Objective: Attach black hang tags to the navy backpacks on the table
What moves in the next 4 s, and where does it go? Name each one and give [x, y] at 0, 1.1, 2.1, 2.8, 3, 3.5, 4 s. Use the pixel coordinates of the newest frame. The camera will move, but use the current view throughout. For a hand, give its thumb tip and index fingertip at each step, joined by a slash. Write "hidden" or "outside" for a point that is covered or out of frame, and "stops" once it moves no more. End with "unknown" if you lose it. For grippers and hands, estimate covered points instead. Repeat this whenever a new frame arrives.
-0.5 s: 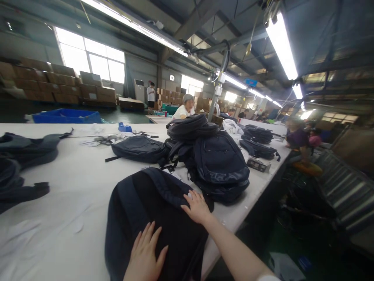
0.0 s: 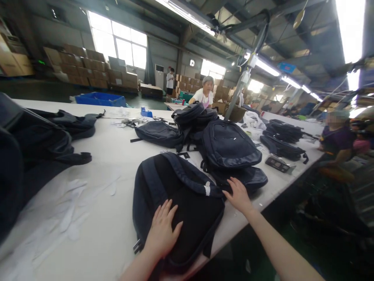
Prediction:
navy backpack with white strap wraps: [177, 203] [184, 201] [184, 201] [178, 205] [164, 196] [172, 216] [146, 234]
left hand: [179, 221]/[178, 207] outside/[85, 259] [130, 272]/[131, 256] [148, 220]/[145, 213] [144, 206]/[146, 195] [173, 191]/[171, 189] [170, 188]/[167, 188]
right hand: [226, 191]/[228, 181] [179, 270]/[167, 251] [190, 268]/[180, 246] [175, 266]/[164, 247] [175, 272]/[171, 238] [186, 189]/[179, 173] [187, 185]/[178, 175]

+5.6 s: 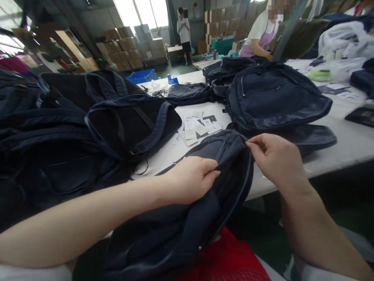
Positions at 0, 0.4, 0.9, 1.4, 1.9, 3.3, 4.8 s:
navy backpack with white strap wraps: [187, 211] [190, 203] [199, 196] [194, 199] [193, 207] [194, 210] [180, 173]
left hand: [218, 174]/[210, 185] [205, 166]/[204, 176] [239, 204]/[212, 208] [208, 198]/[192, 207] [247, 174]/[251, 162] [247, 172]/[249, 159] [175, 166]/[176, 158]
right hand: [251, 142]/[250, 142] [235, 171]/[233, 173] unknown

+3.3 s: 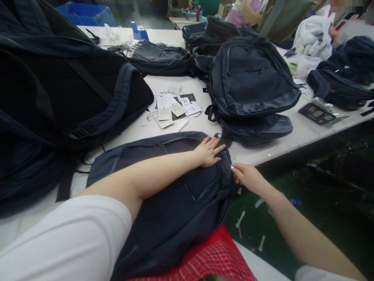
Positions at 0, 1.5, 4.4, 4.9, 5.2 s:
navy backpack with white strap wraps: [167, 199] [148, 163] [202, 87] stops
navy backpack: [88, 98] [88, 98] [88, 98] [102, 98] [105, 97]
left hand: [222, 159]/[225, 145] [142, 155]/[144, 145] [102, 196]/[103, 187] outside [31, 109]/[30, 117]
right hand: [233, 169]/[228, 170] [198, 166]/[197, 163] [196, 150]/[198, 144] unknown

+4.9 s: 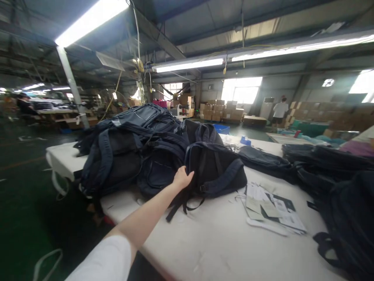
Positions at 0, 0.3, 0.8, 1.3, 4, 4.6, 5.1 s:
navy backpack with white strap wraps: [354, 226] [354, 226] [354, 226] [354, 226] hidden outside [250, 250]
navy backpack: [216, 170] [216, 170] [226, 225] [221, 221] hidden [220, 231] [204, 194]
left hand: [192, 172]/[186, 169] [201, 169]/[196, 171] [215, 243]/[216, 252] outside/[232, 274] unknown

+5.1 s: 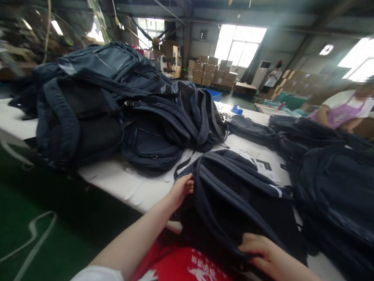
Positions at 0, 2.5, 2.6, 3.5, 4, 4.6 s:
navy backpack with white strap wraps: [243, 207] [247, 226] stops
black hang tag with white label: hidden [294, 145] [286, 148] [182, 191] [181, 192] [176, 193]
left hand: [194, 176]/[198, 181] [198, 193]/[197, 195] [194, 187]/[193, 180] [177, 177]/[182, 185] [171, 186]/[173, 190] [164, 196]/[166, 197]
right hand: [250, 265]/[241, 273] [313, 138]/[309, 140] unknown

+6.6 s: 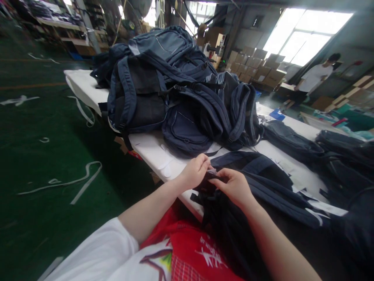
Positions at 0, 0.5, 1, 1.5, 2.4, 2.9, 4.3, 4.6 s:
black hang tag with white label: [206, 181] [206, 193] [191, 200] [191, 205] [189, 210] [208, 218] [186, 201] [197, 209]
left hand: [210, 161]/[209, 167] [211, 163]/[211, 169] [203, 165]/[208, 153] [211, 172]/[215, 162] [217, 212]/[217, 196] [235, 205]/[233, 204] [199, 181]/[198, 184] [211, 191]/[211, 195]
right hand: [210, 180]/[215, 183] [217, 178]/[213, 177] [210, 187]/[208, 190] [206, 189]/[204, 198] [251, 187]/[250, 189] [263, 198]/[265, 204] [216, 193]/[219, 200] [226, 195]/[217, 195]

